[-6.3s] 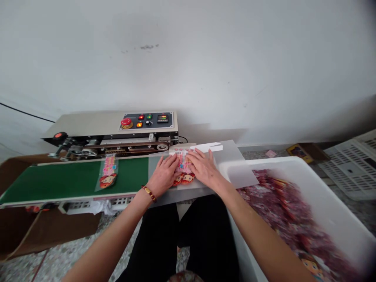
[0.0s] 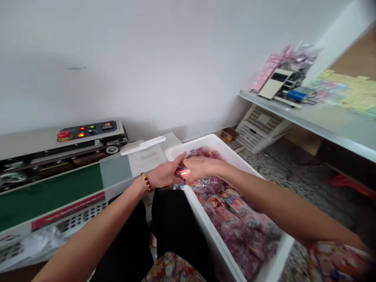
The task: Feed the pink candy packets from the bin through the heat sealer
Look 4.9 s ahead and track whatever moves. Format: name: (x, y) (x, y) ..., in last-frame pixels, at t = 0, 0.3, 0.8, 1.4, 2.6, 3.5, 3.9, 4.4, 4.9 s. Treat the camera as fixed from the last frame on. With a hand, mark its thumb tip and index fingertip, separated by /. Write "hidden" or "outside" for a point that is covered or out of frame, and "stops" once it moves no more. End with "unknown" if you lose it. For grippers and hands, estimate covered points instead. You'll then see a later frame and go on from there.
bunch of pink candy packets: (188, 175) (163, 171) (146, 153) (141, 160) (143, 153) (148, 157) (147, 157) (142, 157) (151, 156)
pink candy packet: hidden hidden hidden hidden hidden (133, 160) (130, 161) (104, 170) (31, 191)
left hand: (183, 181)/(186, 155) (162, 171)/(164, 164) (148, 156)/(147, 153) (141, 161)/(140, 154) (138, 154)/(139, 150) (128, 155)/(128, 151) (129, 163)/(131, 157) (103, 170)/(105, 165) (131, 164)/(133, 157)
right hand: (189, 185)/(182, 173) (163, 163)/(159, 149) (143, 156)/(143, 152) (153, 164)/(143, 155) (144, 154)/(146, 147) (145, 154)/(152, 143) (142, 158)/(137, 156) (132, 159)/(131, 158) (145, 154)/(141, 154)

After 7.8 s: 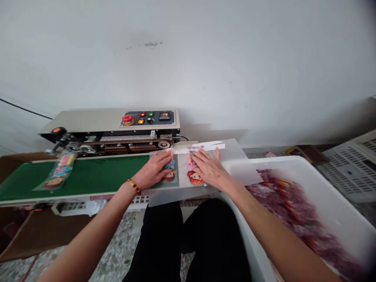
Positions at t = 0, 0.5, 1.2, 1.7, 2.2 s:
pink candy packet: (169, 166) (117, 167) (117, 167) hidden hidden
pink candy packet: hidden (181, 167) (123, 168) stops
pink candy packet: hidden (206, 161) (179, 165) stops
left hand: (169, 169)/(174, 156) (174, 166)/(178, 156) (159, 164)/(163, 157) (183, 170)/(186, 160) (184, 170)/(186, 160)
right hand: (195, 164)/(190, 157) (185, 161)/(179, 155) (179, 160)/(175, 152) (191, 150)/(185, 151) (183, 147)/(179, 150)

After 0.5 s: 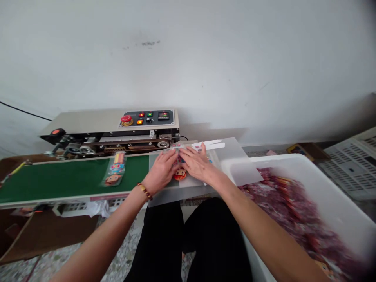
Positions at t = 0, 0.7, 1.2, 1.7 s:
pink candy packet: (180, 167) (121, 169) stops
pink candy packet: (206, 161) (178, 166) stops
left hand: (173, 166)/(177, 157) (158, 164)/(162, 158) (183, 170)/(185, 160) (183, 170)/(185, 160)
right hand: (184, 161)/(178, 155) (178, 160)/(174, 152) (190, 150)/(184, 151) (182, 147)/(178, 150)

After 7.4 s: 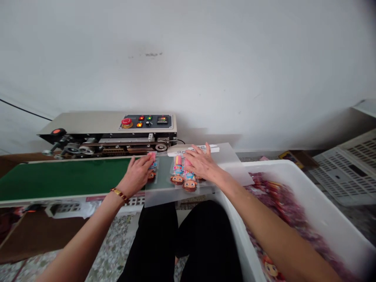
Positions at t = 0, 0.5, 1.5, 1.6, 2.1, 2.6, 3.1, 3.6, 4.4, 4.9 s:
bunch of pink candy packets: (188, 170) (194, 170) (194, 169) (192, 168) (193, 166) (187, 165) (200, 166) (200, 162) hidden hidden
pink candy packet: (152, 167) (96, 170) hidden hidden hidden hidden hidden hidden hidden hidden
pink candy packet: hidden (173, 168) (73, 172) (73, 172) (73, 172) hidden hidden hidden hidden hidden
pink candy packet: hidden hidden (171, 169) (169, 169) (118, 169) (118, 169) hidden hidden hidden hidden
pink candy packet: hidden hidden hidden hidden (176, 168) (143, 167) (85, 171) (85, 171) hidden hidden
pink candy packet: hidden hidden hidden hidden hidden (179, 166) (166, 167) (114, 169) (114, 169) hidden
pink candy packet: hidden hidden hidden hidden hidden hidden hidden (174, 167) (119, 169) (119, 169)
pink candy packet: hidden hidden hidden hidden hidden hidden hidden hidden (177, 168) (150, 167)
left hand: (151, 168)/(156, 159) (170, 169)/(176, 159) (172, 169)/(176, 159) (169, 168)/(172, 158) (169, 169)/(174, 160) (146, 170)/(149, 160) (169, 170)/(172, 160) (168, 167)/(174, 161) (168, 168)/(172, 161) (149, 170)/(152, 161)
right hand: (185, 164)/(183, 159) (187, 165)/(185, 161) (195, 167)/(192, 162) (192, 167)/(189, 163) (180, 164)/(178, 162) (180, 165)/(175, 159) (196, 164)/(193, 158) (176, 160)/(172, 158) (178, 161)/(174, 158) (185, 167)/(180, 160)

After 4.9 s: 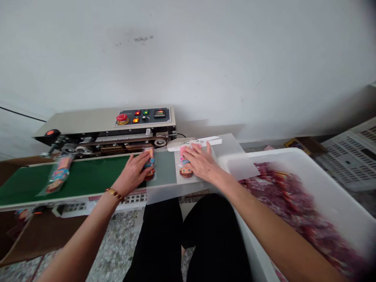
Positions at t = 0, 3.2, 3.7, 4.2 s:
bunch of pink candy packets: hidden hidden outside (282, 229)

